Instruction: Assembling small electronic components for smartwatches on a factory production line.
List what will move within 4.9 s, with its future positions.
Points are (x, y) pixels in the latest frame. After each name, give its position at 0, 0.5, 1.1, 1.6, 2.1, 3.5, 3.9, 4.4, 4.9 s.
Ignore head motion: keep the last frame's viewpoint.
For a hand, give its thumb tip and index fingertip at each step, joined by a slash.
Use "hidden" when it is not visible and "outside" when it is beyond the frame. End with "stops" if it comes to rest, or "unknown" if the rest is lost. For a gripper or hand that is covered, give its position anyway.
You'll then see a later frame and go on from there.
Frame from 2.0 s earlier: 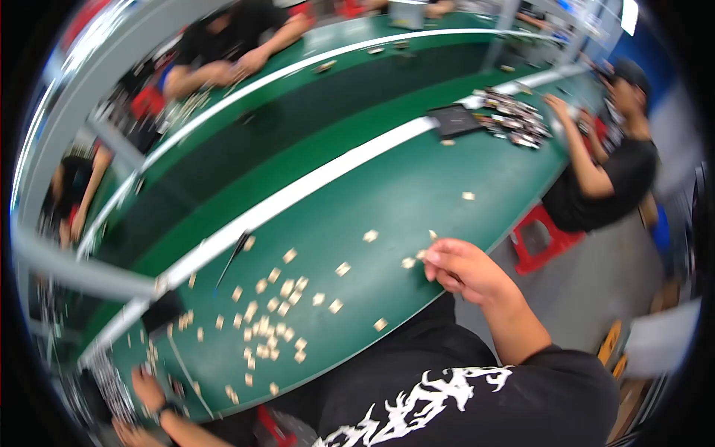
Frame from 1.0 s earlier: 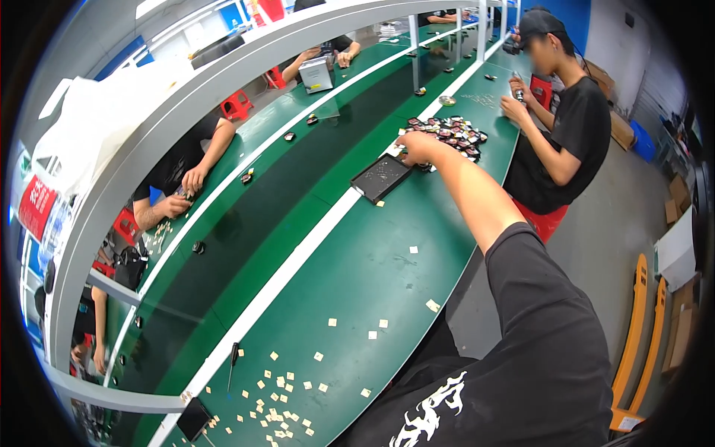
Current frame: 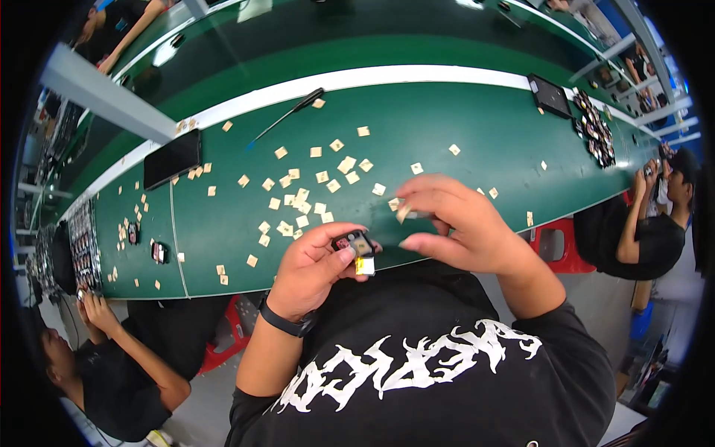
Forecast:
metal tweezers: (409, 211) (380, 224) (364, 236) (380, 240) hidden (365, 229) (372, 204) (364, 209) (367, 224)
black smartwatch case with battery: (353, 246) (340, 229) (343, 231) (339, 229) (339, 233) (338, 229) (342, 231) (337, 236) (337, 246)
left hand: (351, 249)/(367, 230) (341, 241)/(339, 206) (340, 242)/(343, 214) (335, 238)/(338, 208) (338, 239)/(343, 214) (334, 240)/(339, 216) (334, 242)/(346, 218) (332, 244)/(344, 218) (342, 257)/(343, 226)
right hand: (411, 242)/(406, 216) (372, 239)/(390, 236) (373, 245)/(380, 238) (365, 252)/(359, 232) (363, 241)/(362, 235) (352, 234)/(352, 236) (353, 227)/(364, 218) (343, 232)/(353, 228) (343, 238)/(353, 243)

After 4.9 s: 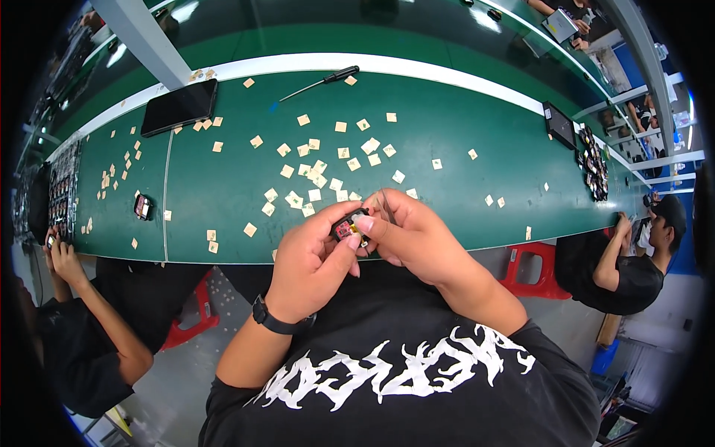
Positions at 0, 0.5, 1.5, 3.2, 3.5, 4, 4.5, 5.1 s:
metal tweezers: (387, 208) (396, 233) (468, 270) (384, 304) (443, 267) (544, 200) (571, 152) (535, 163)
black smartwatch case with battery: (350, 227) (357, 250) (380, 285) (369, 281) (304, 251) (109, 231) (111, 223) (116, 206)
left hand: (353, 240)/(357, 208) (349, 264)/(362, 229) (345, 305)/(376, 250) (359, 296)/(376, 254) (300, 260)/(304, 225) (114, 231)/(113, 227) (94, 167)/(87, 168) (376, 218)/(377, 179)
right hand: (361, 219)/(367, 226) (368, 249)/(376, 255) (425, 289)/(452, 265) (420, 309)/(410, 293) (463, 259)/(455, 248) (542, 202)/(545, 202) (569, 156)/(580, 157) (506, 220)/(509, 215)

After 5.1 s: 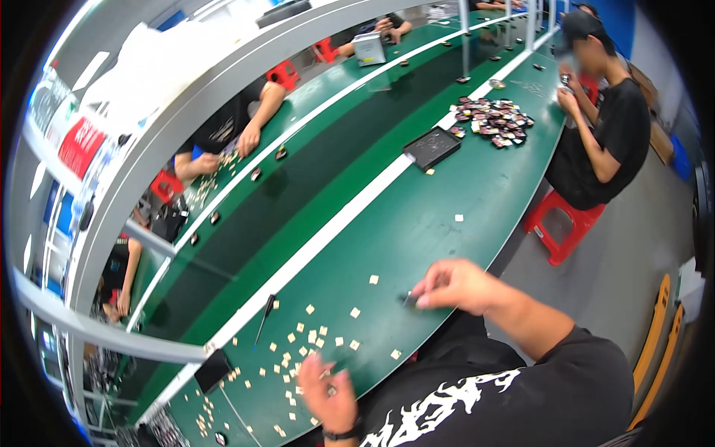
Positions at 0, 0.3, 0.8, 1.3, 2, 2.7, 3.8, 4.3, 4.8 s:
metal tweezers: (430, 211) (402, 265) (341, 365) (347, 361) (357, 347) (353, 357) hidden (461, 125) hidden
black smartwatch case with battery: (410, 299) (347, 372) (317, 375) (317, 375) (316, 377) (316, 378) (325, 377) (253, 411) outside
left hand: (342, 373)/(318, 359) (355, 373)/(352, 364) (338, 375)/(327, 358) (333, 373)/(332, 359) (334, 370)/(329, 365) (339, 374)/(333, 367) (334, 378)/(327, 369) (249, 417)/(249, 410) outside
right hand: (422, 301)/(425, 292) (365, 353)/(371, 348) (350, 367)/(350, 362) (354, 364)/(352, 358) (347, 367)/(353, 364) (340, 369)/(339, 366) (348, 351)/(357, 350) (456, 130)/(464, 124) (457, 117)/(456, 117)

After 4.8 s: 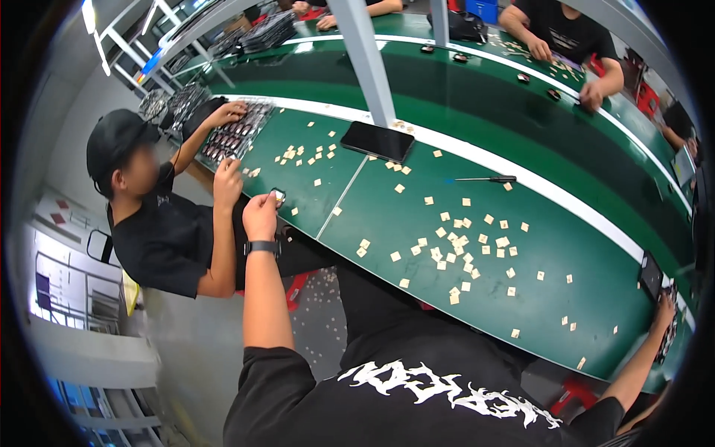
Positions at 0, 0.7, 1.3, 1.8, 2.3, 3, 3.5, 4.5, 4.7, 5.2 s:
metal tweezers: hidden hidden hidden (464, 302) (456, 284) (459, 281) (471, 298) (450, 286) (461, 298) (467, 288)
black smartwatch case with battery: (276, 197) (293, 194) (293, 194) (293, 194) (293, 194) (293, 194) (293, 194) hidden hidden hidden
black smartwatch case with battery: hidden (510, 311) (437, 277) stops
left hand: (273, 194)/(276, 199) (392, 231)/(394, 195) (432, 286)/(441, 268) (431, 282)/(435, 267) (427, 277)/(444, 265) (426, 276)/(441, 264) (426, 279)/(438, 265) (426, 275)/(439, 264) (425, 275)/(436, 263) (432, 278)/(439, 263)
right hand: (666, 290)/(664, 289) (517, 308)/(517, 298) (469, 273)/(474, 289) (452, 295)/(472, 308) (453, 290)/(463, 292) (454, 288)/(460, 292) (458, 291)/(463, 303) (451, 292)/(456, 292) (445, 296)/(453, 289) (443, 293)/(451, 282)

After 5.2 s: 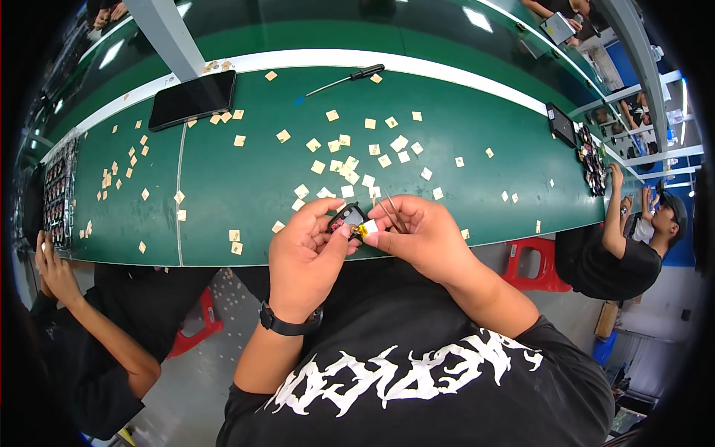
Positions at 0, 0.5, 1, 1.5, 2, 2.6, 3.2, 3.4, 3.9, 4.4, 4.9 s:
metal tweezers: (393, 216) (393, 221) (394, 217) (388, 225) (388, 230) (415, 251) (454, 281) (470, 294) (474, 316) (494, 223) (532, 199)
black smartwatch case with battery: (347, 220) (350, 224) (348, 223) (346, 219) (347, 224) (345, 226) (359, 233) (378, 258) (425, 276) (219, 193) hidden
left hand: (347, 228)/(342, 205) (352, 233)/(351, 219) (346, 232)/(349, 221) (346, 230)/(346, 219) (350, 230)/(350, 223) (343, 235)/(348, 224) (346, 241)/(354, 209) (347, 271)/(356, 211) (377, 298)/(410, 232) (222, 204)/(208, 179) (116, 228)/(107, 225)
right hand: (370, 237)/(368, 219) (376, 232)/(377, 228) (364, 231)/(360, 229) (373, 229)/(373, 224) (372, 230)/(367, 223) (359, 224)/(368, 217) (373, 230)/(385, 225) (409, 294)/(422, 264) (419, 292)/(436, 280) (483, 227)/(488, 212) (533, 202)/(534, 199)

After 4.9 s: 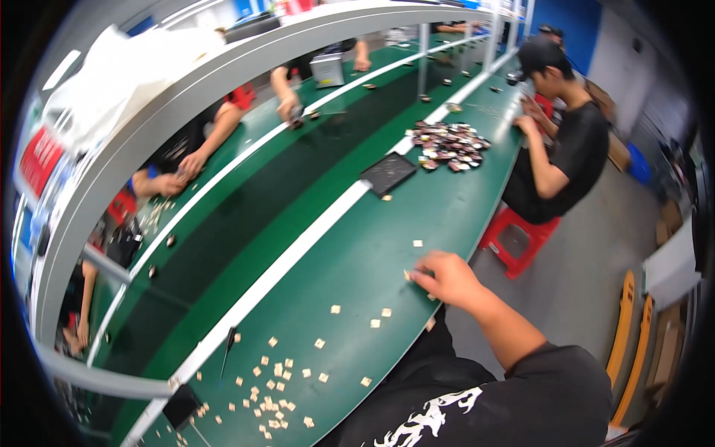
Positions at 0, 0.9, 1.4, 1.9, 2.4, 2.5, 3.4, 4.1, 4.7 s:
metal tweezers: (422, 272) (448, 170) (416, 298) hidden hidden hidden hidden hidden hidden
black smartwatch case with battery: hidden hidden (383, 266) (307, 406) outside outside outside outside (291, 442)
left hand: outside (205, 438)/(199, 435) (308, 401)/(283, 386) (312, 424)/(281, 413) outside outside outside outside/(296, 441) outside/(278, 424)
right hand: (423, 275)/(426, 267) (446, 174)/(450, 172) (404, 265)/(402, 256) (314, 398)/(298, 388) (274, 435)/(284, 434) (271, 431)/(289, 425) (276, 435)/(270, 429) (321, 444)/(313, 446) outside/(295, 434)

